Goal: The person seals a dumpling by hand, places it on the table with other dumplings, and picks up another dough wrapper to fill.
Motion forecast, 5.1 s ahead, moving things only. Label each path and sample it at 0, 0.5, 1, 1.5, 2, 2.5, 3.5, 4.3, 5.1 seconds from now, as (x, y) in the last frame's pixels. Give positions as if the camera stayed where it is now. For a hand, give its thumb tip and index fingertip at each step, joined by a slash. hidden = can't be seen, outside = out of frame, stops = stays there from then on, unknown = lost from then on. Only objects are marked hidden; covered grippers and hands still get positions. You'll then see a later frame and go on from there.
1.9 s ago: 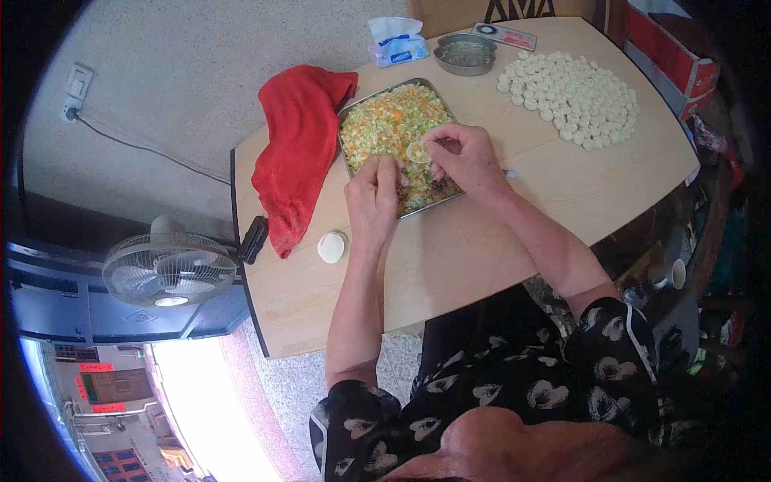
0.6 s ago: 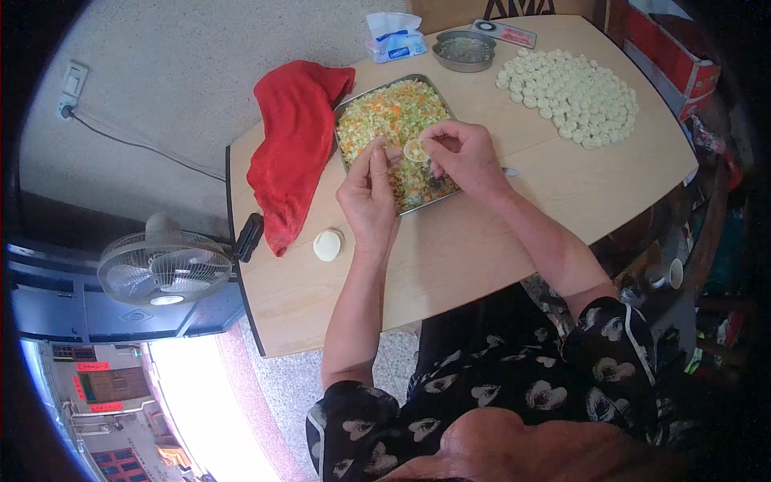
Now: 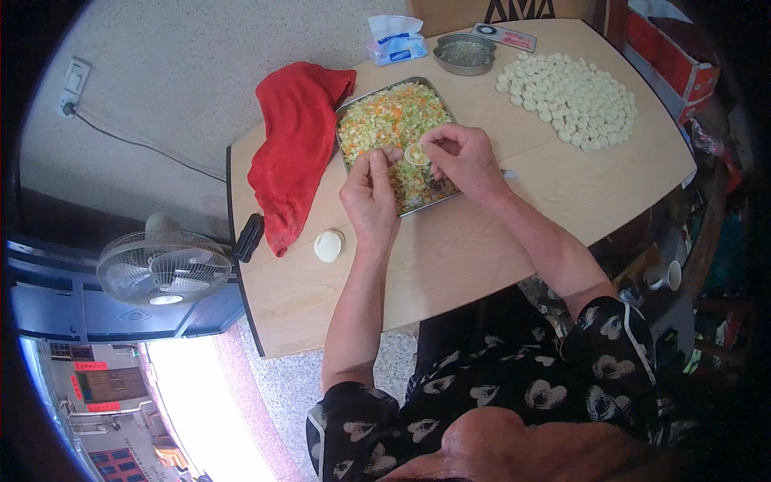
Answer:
small filled dumpling: (416, 154) (416, 153) (416, 153) (416, 154) (416, 155) (415, 155) (410, 175) stops
left hand: (380, 155)/(389, 151) (380, 156)/(386, 146) (372, 173)/(360, 135) (371, 173)/(371, 145) (365, 165)/(377, 166) (378, 156)/(382, 145) (405, 171)/(414, 171) (404, 175)/(404, 177) (410, 171)/(424, 167)
right hand: (426, 147)/(424, 145) (426, 146)/(424, 145) (427, 147)/(424, 146) (427, 147)/(424, 146) (428, 146)/(425, 147) (426, 148)/(423, 146) (414, 167)/(412, 160) (415, 166)/(413, 160) (417, 161)/(418, 157)

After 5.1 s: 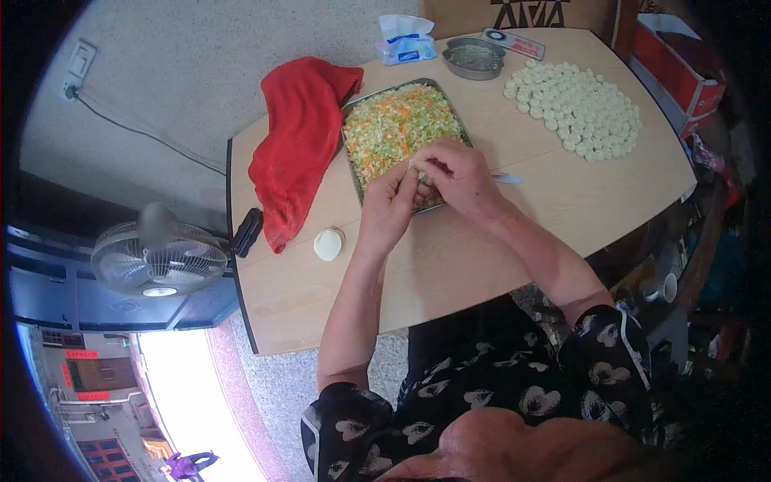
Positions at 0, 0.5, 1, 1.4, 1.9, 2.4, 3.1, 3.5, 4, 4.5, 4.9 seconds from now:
left hand: (416, 172)/(430, 169) (419, 177)/(431, 178) (414, 176)/(428, 178) (414, 183)/(420, 184) (409, 167)/(420, 151) (411, 170)/(422, 156) (415, 167)/(416, 151) (414, 174)/(415, 156) (405, 165)/(413, 149) (411, 164)/(416, 149) (412, 167)/(419, 155)

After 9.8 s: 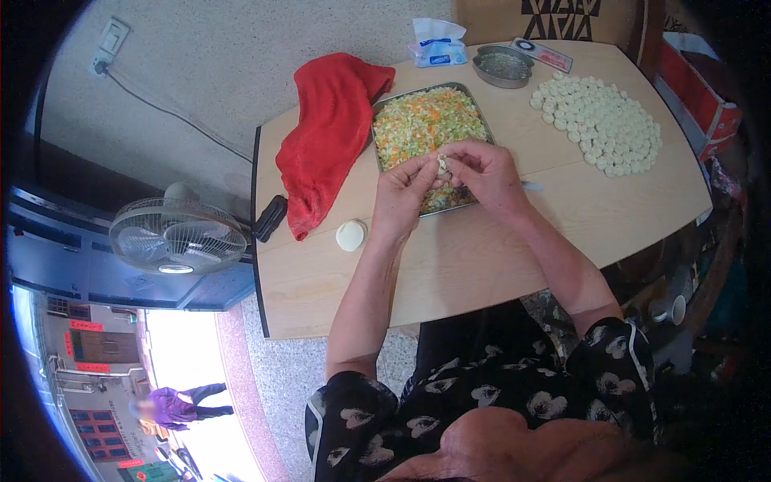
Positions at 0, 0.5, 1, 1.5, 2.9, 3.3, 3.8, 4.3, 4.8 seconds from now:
right hand: (450, 162)/(444, 156) (453, 156)/(451, 158) (453, 163)/(445, 156) (454, 158)/(450, 159) (452, 160)/(450, 160) (450, 168)/(444, 161) (449, 166)/(445, 163) (449, 163)/(447, 166) (462, 145)/(458, 154)

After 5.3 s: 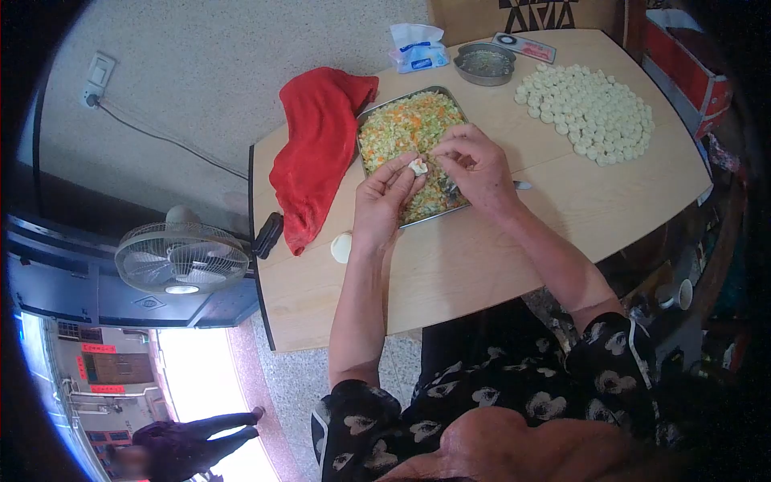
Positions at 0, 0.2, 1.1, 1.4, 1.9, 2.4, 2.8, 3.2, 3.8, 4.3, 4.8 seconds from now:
small filled dumpling: (418, 166) (419, 166) (419, 166) (421, 167) (421, 171) (423, 172) stops
left hand: (409, 171)/(414, 155) (409, 172)/(412, 155) (412, 173)/(413, 157) (416, 175)/(418, 157) (417, 176)/(420, 162) (417, 176)/(419, 159) (416, 174)/(419, 158) (414, 174)/(418, 163) stops
right hand: (443, 156)/(439, 149) (434, 166)/(433, 161) (437, 160)/(436, 153) (434, 167)/(432, 165) (434, 171)/(426, 159) (432, 172)/(429, 170) (433, 169)/(430, 169) (434, 175)/(431, 172) (434, 176)/(430, 174) (434, 173)/(432, 172) (433, 174)/(429, 168)

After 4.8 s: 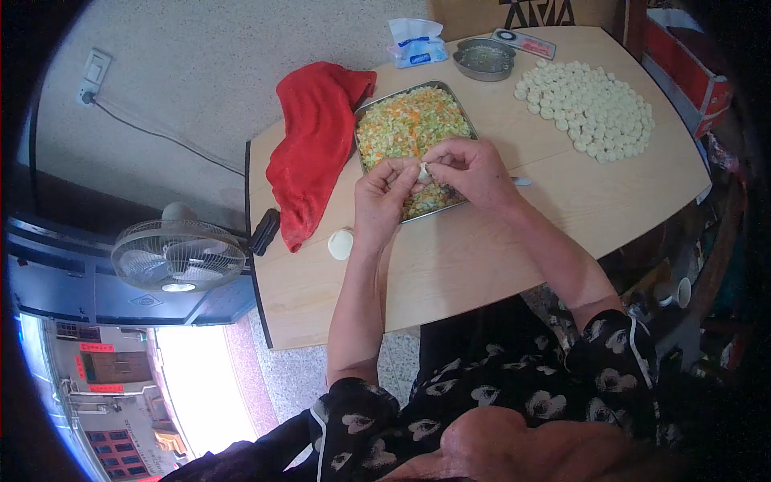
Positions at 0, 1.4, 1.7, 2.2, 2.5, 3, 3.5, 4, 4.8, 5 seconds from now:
left hand: (414, 169)/(419, 163) (425, 169)/(418, 148) (423, 174)/(417, 152) (421, 172)/(417, 153) (418, 172)/(418, 156) (415, 174)/(420, 164) (419, 170)/(419, 154) (416, 174)/(419, 163) stops

